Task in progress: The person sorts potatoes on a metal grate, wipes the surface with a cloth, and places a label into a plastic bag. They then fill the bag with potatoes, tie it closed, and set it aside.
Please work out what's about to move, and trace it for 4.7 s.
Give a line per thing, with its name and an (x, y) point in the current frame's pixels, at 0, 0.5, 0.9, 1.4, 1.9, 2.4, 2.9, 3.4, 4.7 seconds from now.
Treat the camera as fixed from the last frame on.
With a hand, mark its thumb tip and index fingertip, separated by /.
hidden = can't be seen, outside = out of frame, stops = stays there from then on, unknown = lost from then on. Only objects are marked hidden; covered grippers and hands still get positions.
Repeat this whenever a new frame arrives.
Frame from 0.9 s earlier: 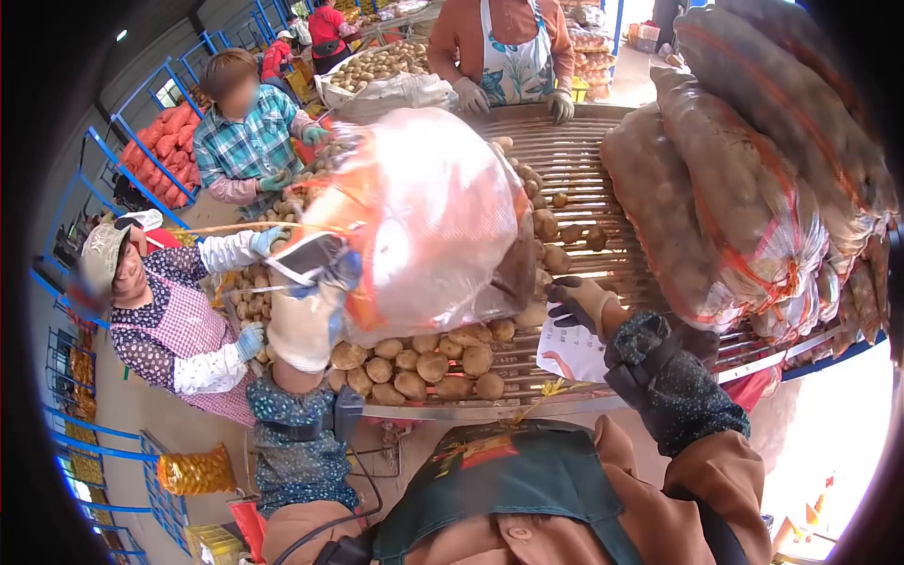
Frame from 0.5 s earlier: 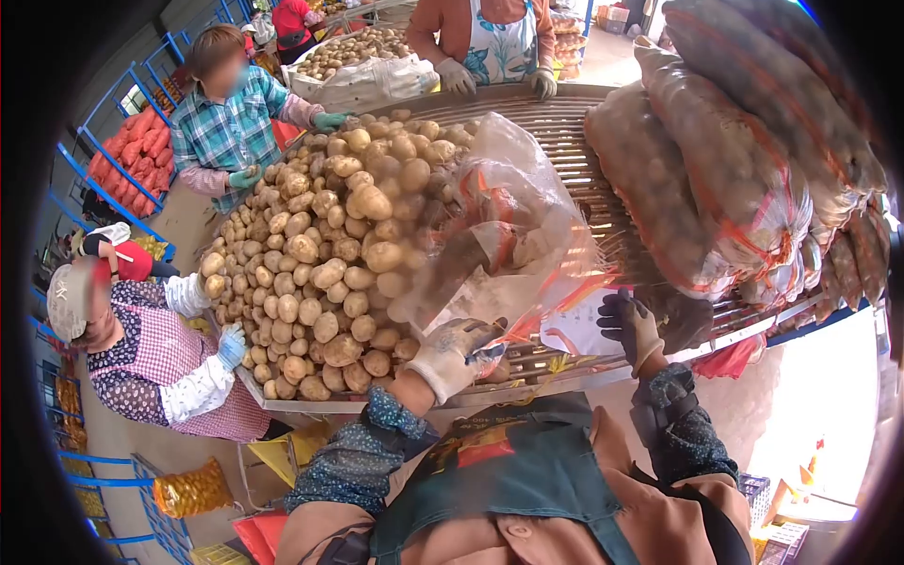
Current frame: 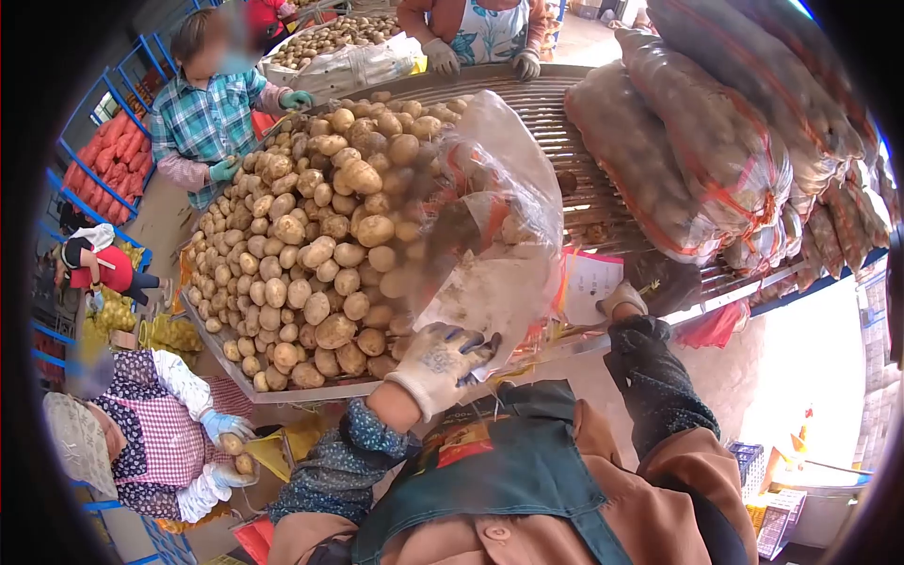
clear plastic sack with orange stripes: (487, 233) (478, 224) (509, 192) (545, 210) (517, 212) (495, 245) (480, 194) (480, 194) hidden
white paper label with pink border: (589, 287) (661, 140) (501, 260) (537, 281) (521, 270) (696, 154) (383, 366) (451, 551) outside
left hand: (482, 377)/(492, 351) (478, 367)/(485, 318) (467, 314)/(447, 296) (543, 330)/(544, 316) (519, 339)/(506, 332) (446, 349)/(448, 346) (398, 490)/(414, 436) outside outside
right hand: (601, 304)/(627, 288) (698, 195)/(706, 186) (559, 302)/(540, 277) (558, 366)/(546, 304) (551, 323)/(542, 319) (749, 219)/(720, 206) (502, 390)/(471, 390) outside (462, 555)/(446, 556)

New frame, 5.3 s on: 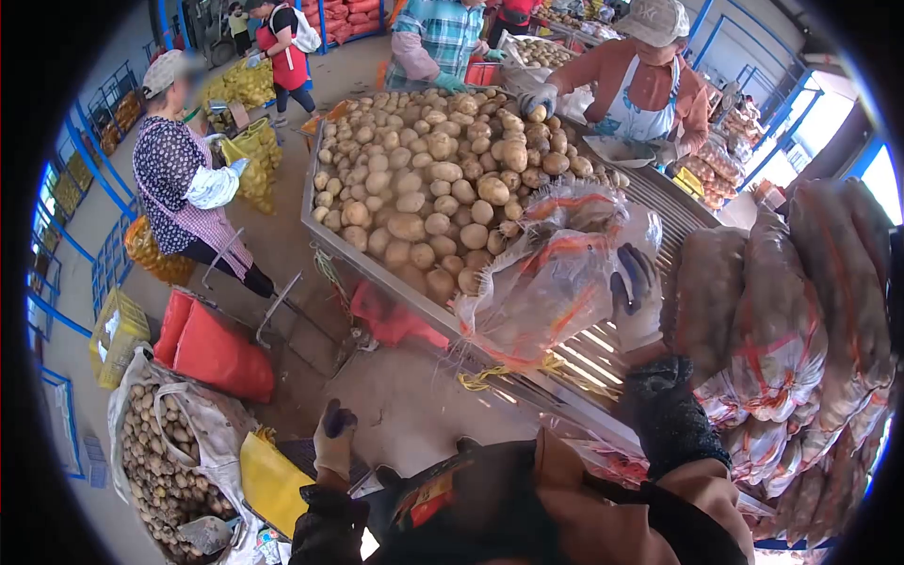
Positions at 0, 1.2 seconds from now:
clear plastic sack with orange stripes: (558, 275) (497, 292)
left hand: (351, 422)/(338, 401) (492, 337)/(493, 319)
right hand: (616, 277)/(623, 251) (548, 363)/(540, 342)

